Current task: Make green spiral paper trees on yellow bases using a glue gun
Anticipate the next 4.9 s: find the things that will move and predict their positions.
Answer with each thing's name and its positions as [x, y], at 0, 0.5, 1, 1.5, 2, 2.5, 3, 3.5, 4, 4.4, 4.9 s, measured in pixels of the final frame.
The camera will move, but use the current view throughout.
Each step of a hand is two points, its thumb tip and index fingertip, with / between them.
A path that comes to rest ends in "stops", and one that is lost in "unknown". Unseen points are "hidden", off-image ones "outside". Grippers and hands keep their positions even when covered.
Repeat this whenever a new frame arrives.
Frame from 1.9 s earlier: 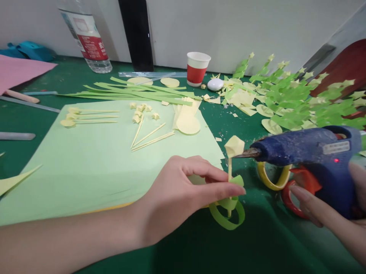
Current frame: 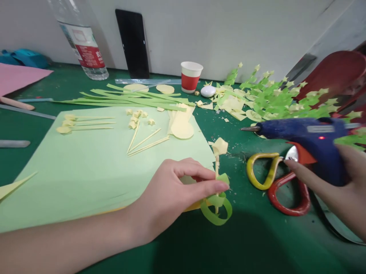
blue hot glue gun: [309, 137] [280, 153] stops
green paper spiral on a star-topped stick: [217, 186] [219, 189] [219, 190] [218, 192] [219, 192] [222, 190] stops
left hand: [232, 185]/[225, 202] [231, 183]/[226, 201] [232, 187]/[223, 209] [227, 186]/[224, 201] [228, 188]/[233, 200] [230, 191]/[231, 205] [234, 191]/[230, 210] [233, 193]/[232, 214] [233, 195]/[237, 193] [234, 196]/[239, 204] [232, 195]/[238, 198]
right hand: [283, 168]/[317, 171] [283, 176]/[267, 174] [231, 180]/[236, 193] [227, 181]/[231, 189] [229, 178]/[235, 188] [237, 172]/[243, 184] [236, 172]/[242, 180] [237, 169]/[246, 180] [232, 171]/[244, 182] [234, 171]/[246, 181] [234, 172]/[247, 183]

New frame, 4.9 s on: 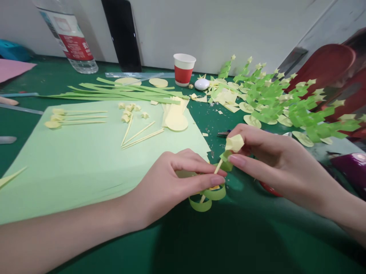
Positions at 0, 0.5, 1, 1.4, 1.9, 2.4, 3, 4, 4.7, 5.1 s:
green paper spiral on a star-topped stick: [216, 173] [217, 174] [216, 174] [216, 175] [217, 176] [216, 176] [215, 174] [218, 180] [249, 161] [260, 160]
left hand: [223, 179]/[229, 181] [224, 184]/[233, 183] [223, 180]/[232, 185] [224, 181]/[233, 182] [224, 185]/[236, 184] [223, 182]/[232, 192] [222, 179]/[230, 182] [227, 181]/[206, 155] [216, 150]/[213, 156] [232, 170]/[244, 177]
right hand: [224, 156]/[237, 167] [224, 155]/[236, 166] [228, 155]/[228, 149] [230, 151]/[235, 146] [233, 152]/[232, 150] [231, 158]/[235, 152] [237, 156]/[234, 145] [241, 169]/[233, 160] [248, 167]/[247, 169] [268, 165]/[270, 168]

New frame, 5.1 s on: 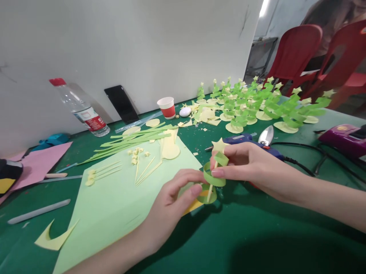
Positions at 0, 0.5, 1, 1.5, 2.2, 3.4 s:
green paper spiral on a star-topped stick: [213, 173] [209, 189] [196, 182] [198, 181] stops
left hand: [201, 184]/[212, 186] [211, 200]/[224, 213] [202, 187]/[210, 206] [199, 185]/[201, 210] [203, 190]/[208, 207] [204, 191]/[210, 213]
right hand: [207, 178]/[217, 178] [202, 186]/[208, 187] [203, 183]/[202, 185] [201, 182]/[207, 188] [200, 183]/[206, 189] [197, 185]/[200, 186]

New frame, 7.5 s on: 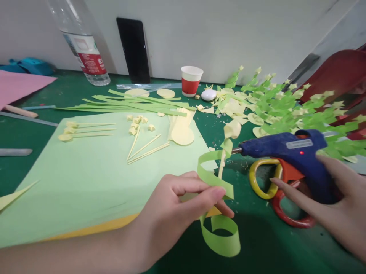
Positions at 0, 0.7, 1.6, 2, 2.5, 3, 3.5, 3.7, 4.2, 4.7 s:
blue hot glue gun: [297, 155] [313, 164] stops
green paper spiral on a star-topped stick: [220, 183] [223, 187] [230, 175] [231, 177] [231, 178] [234, 177] [234, 174] [233, 174] [233, 174] [236, 179]
left hand: [222, 189]/[235, 216] [228, 195]/[242, 223] [228, 197]/[240, 216] [228, 197]/[239, 219] [227, 199]/[241, 218] [226, 196]/[238, 218] [229, 195]/[241, 215] [229, 197]/[243, 217] [231, 199]/[244, 222] [233, 208]/[244, 222]
right hand: [274, 177]/[302, 170] [231, 194]/[229, 205] [248, 181]/[246, 198] [247, 193]/[246, 200] [241, 189]/[243, 211] [251, 182]/[262, 209] [255, 177]/[264, 202] [249, 177]/[256, 197] [249, 172]/[251, 187] [236, 177]/[247, 186]

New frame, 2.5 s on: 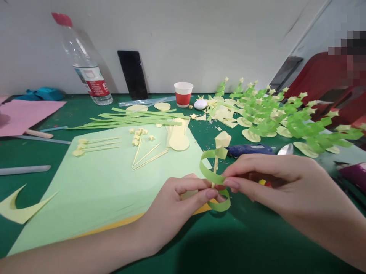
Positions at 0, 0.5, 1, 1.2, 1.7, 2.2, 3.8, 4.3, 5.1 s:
green paper spiral on a star-topped stick: [216, 172] [217, 172] [217, 169] [217, 169] [217, 169] [220, 173] [210, 161] [214, 169] [210, 166]
left hand: [216, 190]/[227, 205] [214, 188]/[225, 205] [216, 187]/[227, 202] [216, 188]/[228, 203] [217, 189]/[229, 207] [219, 197]/[230, 208] [213, 183]/[221, 196] [214, 188]/[224, 207] [213, 185]/[224, 196]
right hand: [220, 179]/[222, 194] [226, 172]/[233, 190] [229, 169]/[237, 186] [226, 169]/[232, 184] [226, 166]/[230, 177] [217, 170]/[228, 178] [214, 204]/[204, 209] [212, 163]/[215, 149] [225, 152]/[227, 144]

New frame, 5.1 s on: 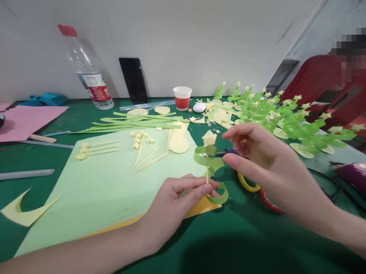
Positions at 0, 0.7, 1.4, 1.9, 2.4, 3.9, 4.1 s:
green paper spiral on a star-topped stick: [209, 167] [220, 156] [219, 158] [221, 167] [209, 165] [216, 162] [215, 163]
left hand: [212, 186]/[223, 196] [205, 175]/[209, 171] [199, 171]/[204, 168] [209, 182]/[210, 181] [211, 183]/[215, 188] [211, 185]/[217, 197] [209, 183]/[216, 196]
right hand: [222, 154]/[224, 147] [225, 172]/[228, 181] [223, 172]/[226, 178] [218, 176]/[221, 182] [213, 178]/[211, 188] [210, 186]/[219, 193] [211, 187]/[218, 189]

